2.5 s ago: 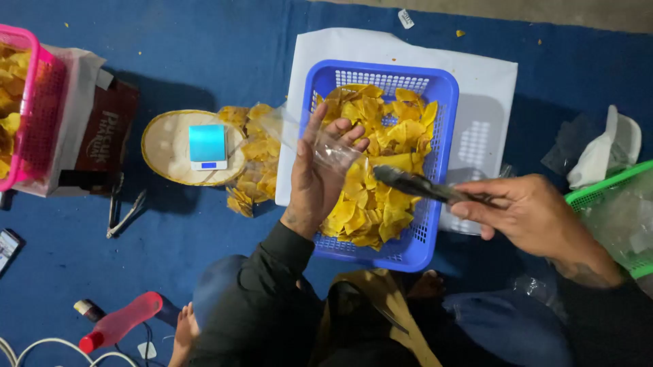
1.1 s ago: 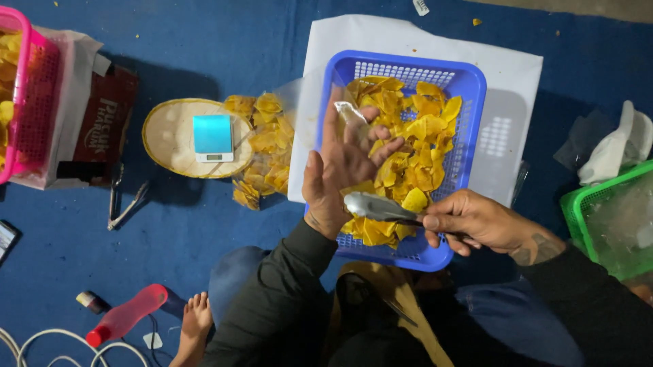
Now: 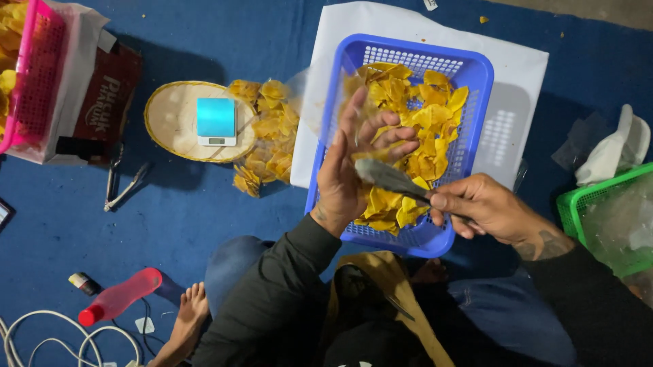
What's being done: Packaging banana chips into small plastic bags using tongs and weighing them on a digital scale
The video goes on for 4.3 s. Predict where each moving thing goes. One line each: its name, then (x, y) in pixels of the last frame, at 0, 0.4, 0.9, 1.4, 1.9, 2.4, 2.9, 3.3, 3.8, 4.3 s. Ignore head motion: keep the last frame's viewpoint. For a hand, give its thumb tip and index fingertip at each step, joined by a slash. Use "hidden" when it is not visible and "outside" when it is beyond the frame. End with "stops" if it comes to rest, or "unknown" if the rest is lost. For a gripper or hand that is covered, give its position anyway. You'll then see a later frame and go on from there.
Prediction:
metal serving tongs: (413, 190) (415, 197) (430, 172) (434, 173) (423, 160) (401, 157) (420, 150) (425, 165) (468, 160) (416, 216)
small clear plastic bag for chips: (337, 114) (335, 101) (357, 106) (371, 115) (370, 135) (329, 148) (313, 139) (313, 142) (293, 134) (284, 133)
left hand: (338, 132)/(365, 89) (333, 129)/(361, 85) (374, 125)/(410, 107) (404, 145)/(407, 132) (421, 169)/(428, 129) (299, 143)/(327, 99) (261, 132)/(283, 93) (259, 120)/(267, 95) (224, 115)/(235, 103) (220, 123)/(247, 114)
right hand: (432, 201)/(436, 223) (435, 208)/(440, 230) (453, 189)/(443, 198) (458, 189)/(448, 180) (447, 182)/(440, 173) (432, 162)/(446, 201) (443, 151)/(430, 173) (451, 159)/(444, 186) (505, 158)/(471, 176) (425, 242)/(425, 199)

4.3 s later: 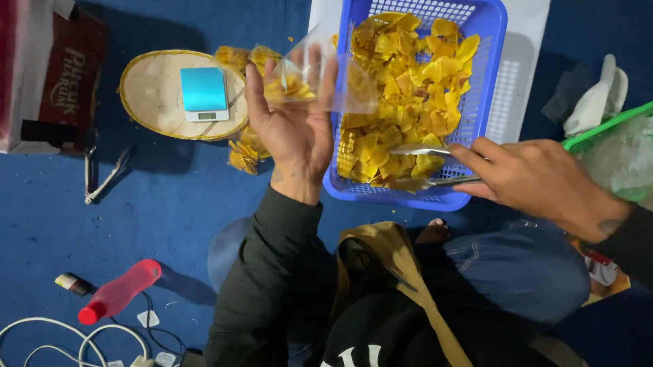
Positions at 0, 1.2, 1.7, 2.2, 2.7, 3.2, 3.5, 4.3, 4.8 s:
metal serving tongs: (449, 166) (497, 136) (556, 141) (522, 122) (545, 120) (516, 86) (501, 91) (436, 156) (423, 146)
small clear plastic bag for chips: (316, 84) (333, 91) (349, 96) (355, 104) (365, 109) (390, 130) (373, 115) (307, 88) (343, 33)
left hand: (249, 73)/(273, 65) (272, 73)/(294, 55) (278, 77)/(293, 47) (295, 84)/(293, 37) (296, 80)/(320, 74) (344, 96)/(374, 68) (351, 82)/(359, 67) (267, 70)/(292, 64) (332, 79)/(313, 49)
right hand: (459, 192)/(458, 148) (517, 166)/(518, 118) (575, 172)/(569, 123) (540, 150)/(529, 107) (556, 158)/(549, 96) (519, 117)/(537, 85) (506, 121)/(522, 89) (444, 182)/(445, 135) (432, 172)/(437, 140)

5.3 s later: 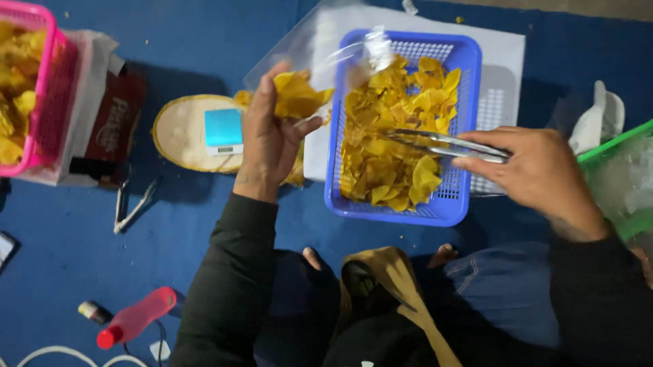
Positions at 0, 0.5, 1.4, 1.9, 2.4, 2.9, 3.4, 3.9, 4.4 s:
metal serving tongs: (449, 146) (493, 107) (482, 88) (457, 144) (427, 147) (464, 122) (495, 100) (499, 94) (545, 102)
small clear plastic bag for chips: (306, 76) (354, 95) (367, 86) (283, 59) (308, 59) (318, 74) (359, 86) (373, 103) (361, 96)
left hand: (268, 82)/(287, 66) (304, 97)/(325, 87) (318, 102)/(335, 84) (289, 90)/(271, 52) (313, 93)/(314, 66) (272, 78)/(311, 75) (309, 84)/(341, 85) (328, 89)/(350, 95) (309, 87)/(357, 80)
right hand: (459, 165)/(461, 136) (512, 141)/(515, 108) (498, 137)/(496, 102) (458, 165)/(467, 123) (427, 167)/(437, 134) (478, 145)/(480, 118) (507, 131)/(513, 100) (510, 127)/(516, 98) (532, 135)/(568, 81)

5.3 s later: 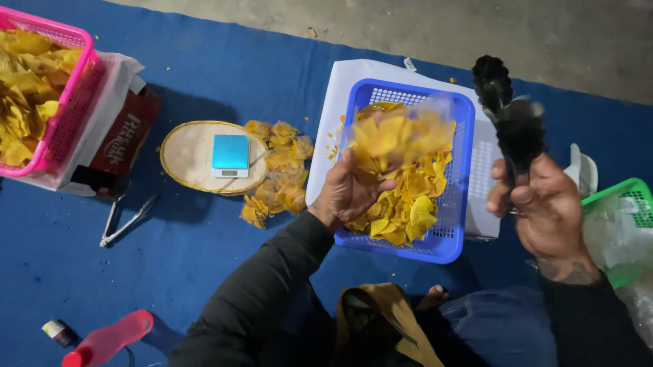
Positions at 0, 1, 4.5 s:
metal serving tongs: (512, 138) (550, 118) hidden
small clear plastic bag for chips: (396, 136) (434, 146) (233, 143)
left hand: (351, 151)/(380, 131) (383, 172)/(415, 147) (187, 146)/(183, 154)
right hand: (516, 191)/(507, 143) (571, 182)/(499, 128) unknown

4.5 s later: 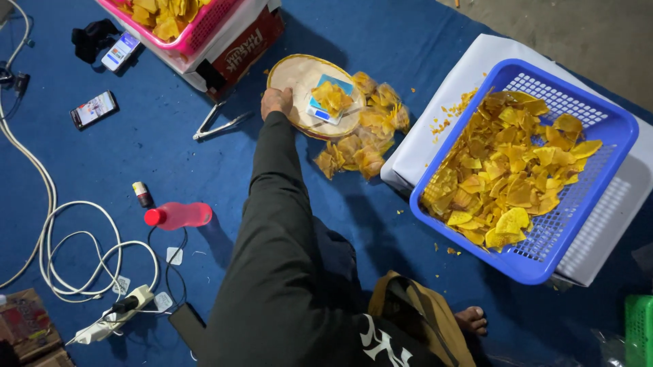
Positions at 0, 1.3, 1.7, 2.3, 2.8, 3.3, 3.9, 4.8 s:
metal serving tongs: hidden hidden (544, 248) (489, 231) (557, 217) (584, 212) outside outside
small clear plastic bag for chips: (332, 98) (337, 103) (330, 104) (328, 98) (349, 32) (465, 42) (513, 142) (527, 153)
left hand: (291, 86)/(283, 93) (327, 95)/(315, 108) (323, 100)/(309, 104) (311, 79)/(307, 86) (328, 33)/(332, 22) (475, 79)/(491, 29) (493, 178)/(523, 147) (505, 186)/(536, 151)

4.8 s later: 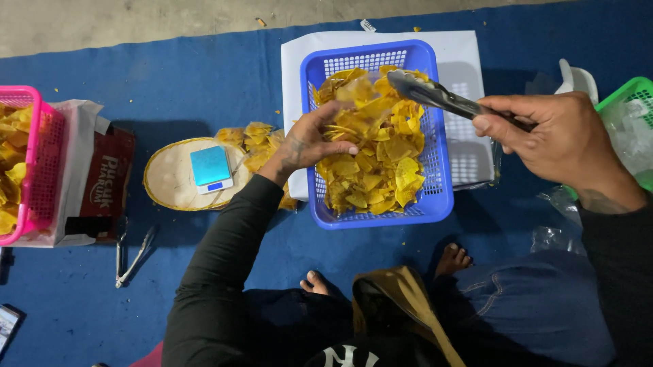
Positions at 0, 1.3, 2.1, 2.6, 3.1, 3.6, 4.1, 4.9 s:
metal serving tongs: (454, 103) (452, 114) (461, 106) (461, 108) (462, 110) (450, 126) (429, 160) (414, 170)
small clear plastic bag for chips: (359, 112) (224, 76) (201, 166) (206, 165) (206, 165) (206, 165) (207, 176) (135, 128)
left hand: (357, 150)/(358, 109) (234, 83)/(225, 68) (197, 162)/(190, 166) (189, 165)/(190, 184) (172, 169)/(187, 190) (173, 171)/(189, 191) (192, 157)/(198, 175) (146, 130)/(134, 119)
right hand: (480, 127)/(478, 99) (477, 127)/(472, 117) (484, 120)/(480, 108) unknown

